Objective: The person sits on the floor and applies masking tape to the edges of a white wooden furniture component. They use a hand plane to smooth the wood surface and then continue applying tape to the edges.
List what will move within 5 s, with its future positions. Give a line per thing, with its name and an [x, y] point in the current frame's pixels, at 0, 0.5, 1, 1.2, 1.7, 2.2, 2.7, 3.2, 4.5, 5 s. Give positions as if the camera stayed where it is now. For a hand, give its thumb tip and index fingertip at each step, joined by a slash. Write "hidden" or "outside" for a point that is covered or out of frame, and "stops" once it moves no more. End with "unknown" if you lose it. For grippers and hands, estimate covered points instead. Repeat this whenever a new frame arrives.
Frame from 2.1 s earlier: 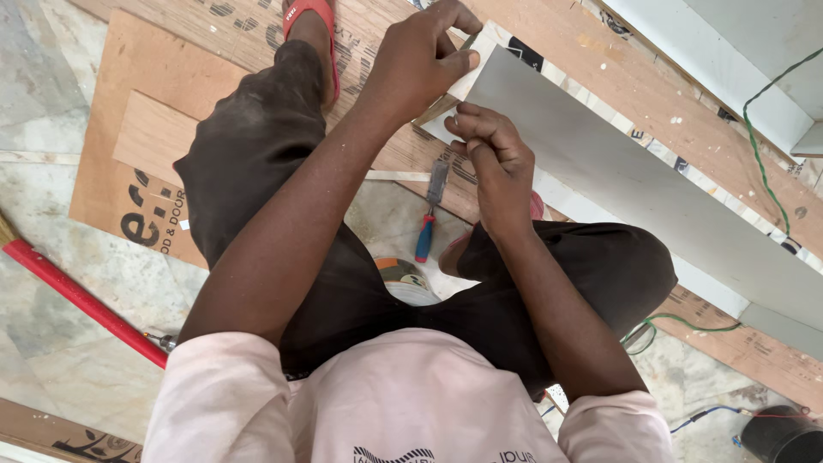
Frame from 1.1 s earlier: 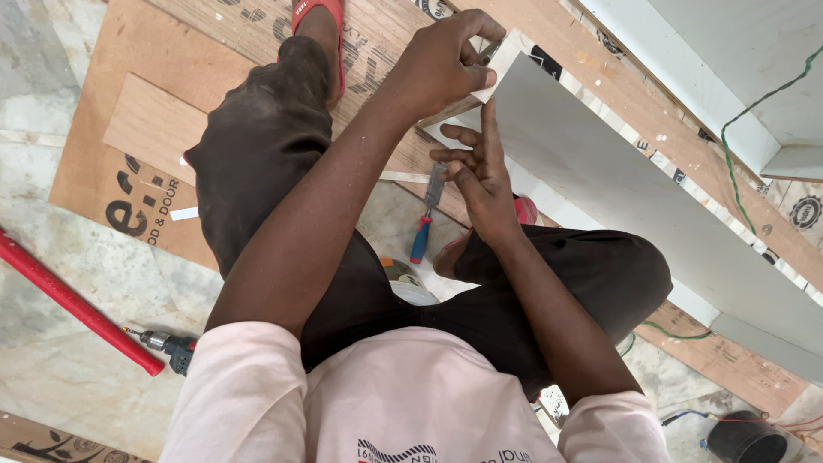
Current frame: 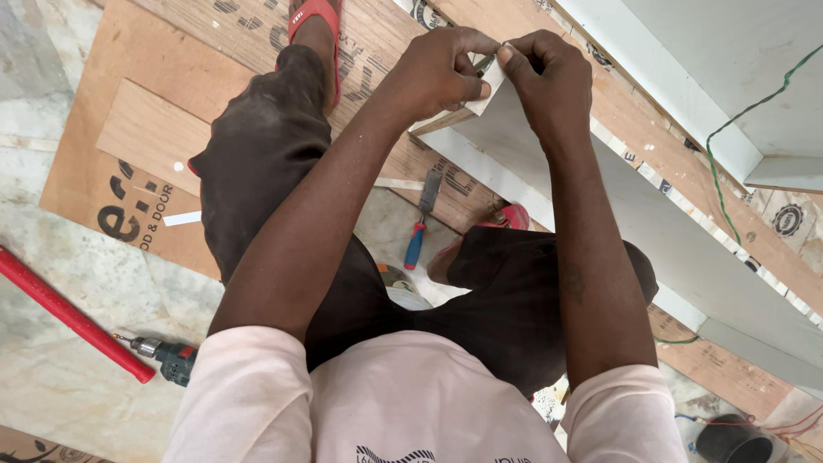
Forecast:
small white edge tape strip: [489, 84] [491, 81] [489, 82] [488, 82] [485, 83] [484, 83] [482, 87] [486, 67] [485, 69] [485, 73]
left hand: [484, 92]/[493, 48] [485, 92]/[493, 47] [484, 88]/[491, 47] [487, 88]/[493, 53] [476, 106]/[480, 55] [490, 86]/[481, 49] [491, 75]/[477, 58] [481, 86]/[479, 59] [482, 84]/[476, 58] [487, 92]/[487, 55]
right hand: [505, 54]/[511, 56] [516, 47]/[520, 69] [499, 57]/[515, 65] [501, 54]/[516, 65] [501, 54]/[515, 59] [498, 55]/[511, 60] [496, 54]/[512, 59] [488, 52]/[513, 51] [489, 62]/[508, 55] [495, 56]/[516, 55]

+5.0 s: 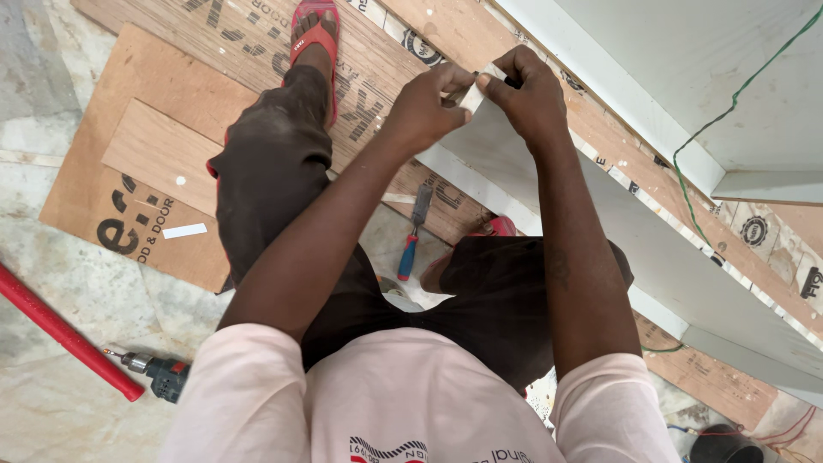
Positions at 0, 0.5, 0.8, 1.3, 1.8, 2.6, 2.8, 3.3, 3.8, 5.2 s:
left hand: [475, 112]/[475, 80] [479, 93]/[467, 85] [469, 110]/[470, 80] [478, 101]/[471, 84] [476, 90]/[467, 83] [473, 93]/[468, 77] stops
right hand: [482, 81]/[501, 81] [483, 82]/[500, 80] [483, 80]/[504, 78] [484, 82]/[505, 82] [514, 85]/[523, 62] [484, 134]/[484, 105] [481, 141]/[480, 110] [470, 151]/[463, 124] [424, 174]/[472, 133] [424, 153]/[462, 124]

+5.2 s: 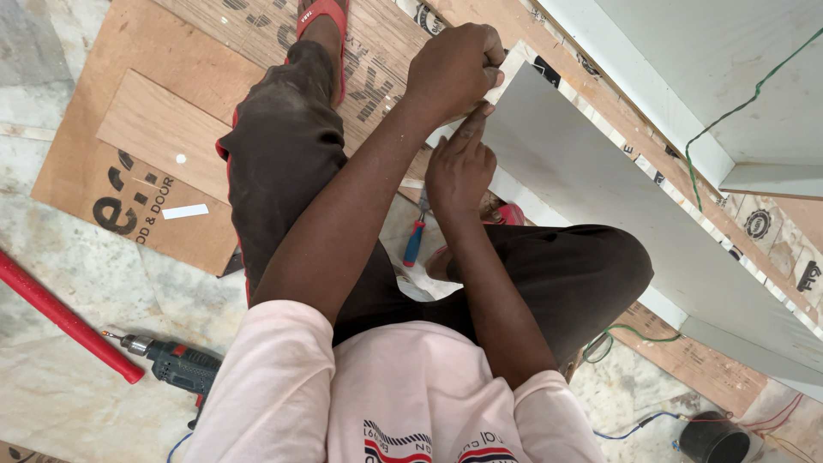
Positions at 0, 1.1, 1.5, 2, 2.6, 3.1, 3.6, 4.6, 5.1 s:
small white edge tape strip: [505, 73] [508, 62] [504, 59] [507, 56] [506, 57] [508, 51] [504, 59] stops
left hand: [500, 74]/[493, 66] [508, 75]/[499, 56] [502, 74]/[500, 44] [507, 57]/[495, 44] [513, 52]/[496, 41] [498, 67]/[499, 36] [508, 59]/[501, 36] [516, 53]/[503, 36] [497, 74]/[499, 39]
right hand: [445, 140]/[489, 110] [509, 48]/[525, 37] [512, 31]/[527, 21] [510, 31]/[525, 23] [512, 28]/[527, 18] [515, 28]/[529, 19] stops

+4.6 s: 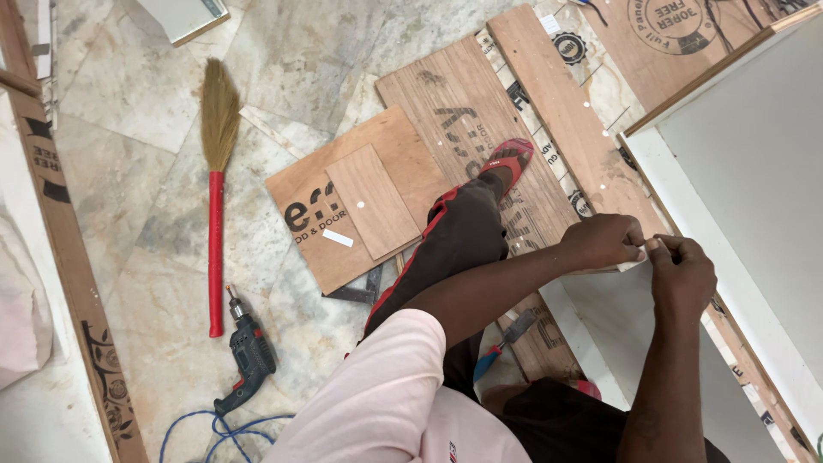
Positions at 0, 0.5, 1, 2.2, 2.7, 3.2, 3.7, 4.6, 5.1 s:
small white edge tape strip: [635, 258] [633, 258] [639, 254] [624, 253] [626, 248] [631, 243] stops
left hand: [641, 259]/[635, 246] [622, 265]/[631, 245] [636, 261]/[642, 244] [632, 245]/[615, 242] [631, 258]/[619, 239] [636, 242]/[622, 236] [627, 253]/[633, 229] [645, 232]/[628, 228] [633, 246]/[633, 228]
right hand: [653, 244]/[662, 244] [652, 244]/[659, 244] [657, 241]/[665, 242] [649, 239]/[646, 233] [625, 233]/[646, 235] [657, 226]/[654, 233] [631, 236]/[659, 226] [658, 227]/[657, 228] [644, 228]/[663, 224]

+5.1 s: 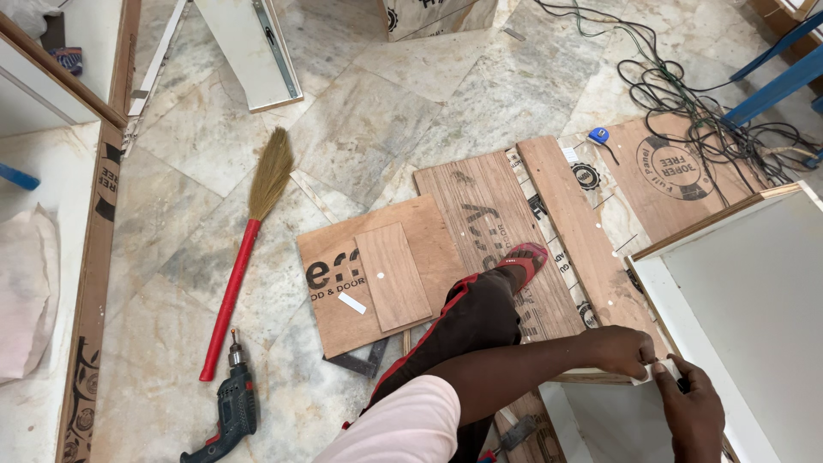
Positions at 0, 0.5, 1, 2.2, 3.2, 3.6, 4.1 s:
left hand: [643, 379]/[645, 363] [652, 378]/[645, 363] [640, 383]/[645, 363] [655, 363]/[635, 356] [640, 380]/[636, 361] [647, 371]/[636, 371] [640, 382]/[638, 367]
right hand: [656, 362]/[673, 363] [662, 362]/[671, 364] [665, 366]/[668, 371] [660, 359]/[669, 363] [652, 359]/[663, 374] [665, 368]/[671, 380] [648, 364]/[661, 377]

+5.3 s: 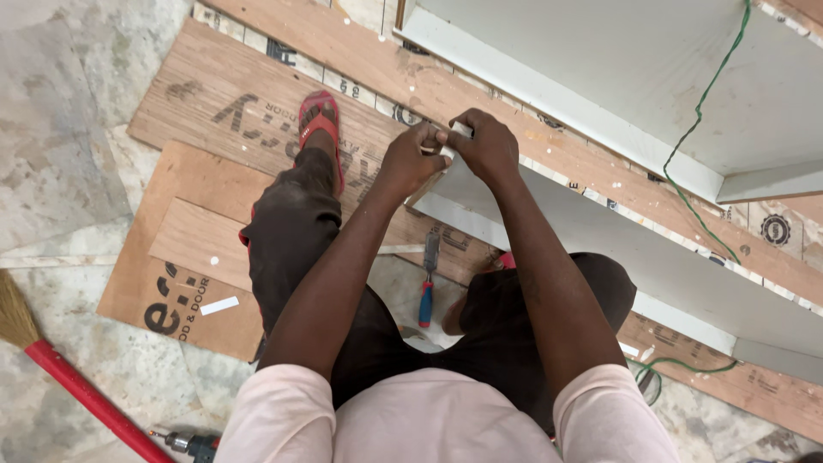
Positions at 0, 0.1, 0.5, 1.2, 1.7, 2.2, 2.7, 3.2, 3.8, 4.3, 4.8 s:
left hand: [448, 162]/[440, 143] [449, 161]/[441, 142] [452, 151]/[444, 143] [418, 102]/[417, 123] [446, 125]/[446, 117] [455, 121]/[444, 128] [451, 101]/[438, 120] [461, 102]/[446, 111] [455, 111]/[447, 115] [462, 125]/[451, 126] [447, 114]/[450, 114]
right hand: [440, 136]/[458, 130] [441, 136]/[458, 132] [443, 130]/[456, 133] [504, 96]/[500, 112] [481, 110]/[476, 122] [480, 119]/[475, 111] [488, 105]/[494, 118] [490, 101]/[492, 120] [477, 107]/[477, 111] [478, 110]/[476, 114] [479, 108]/[483, 109]

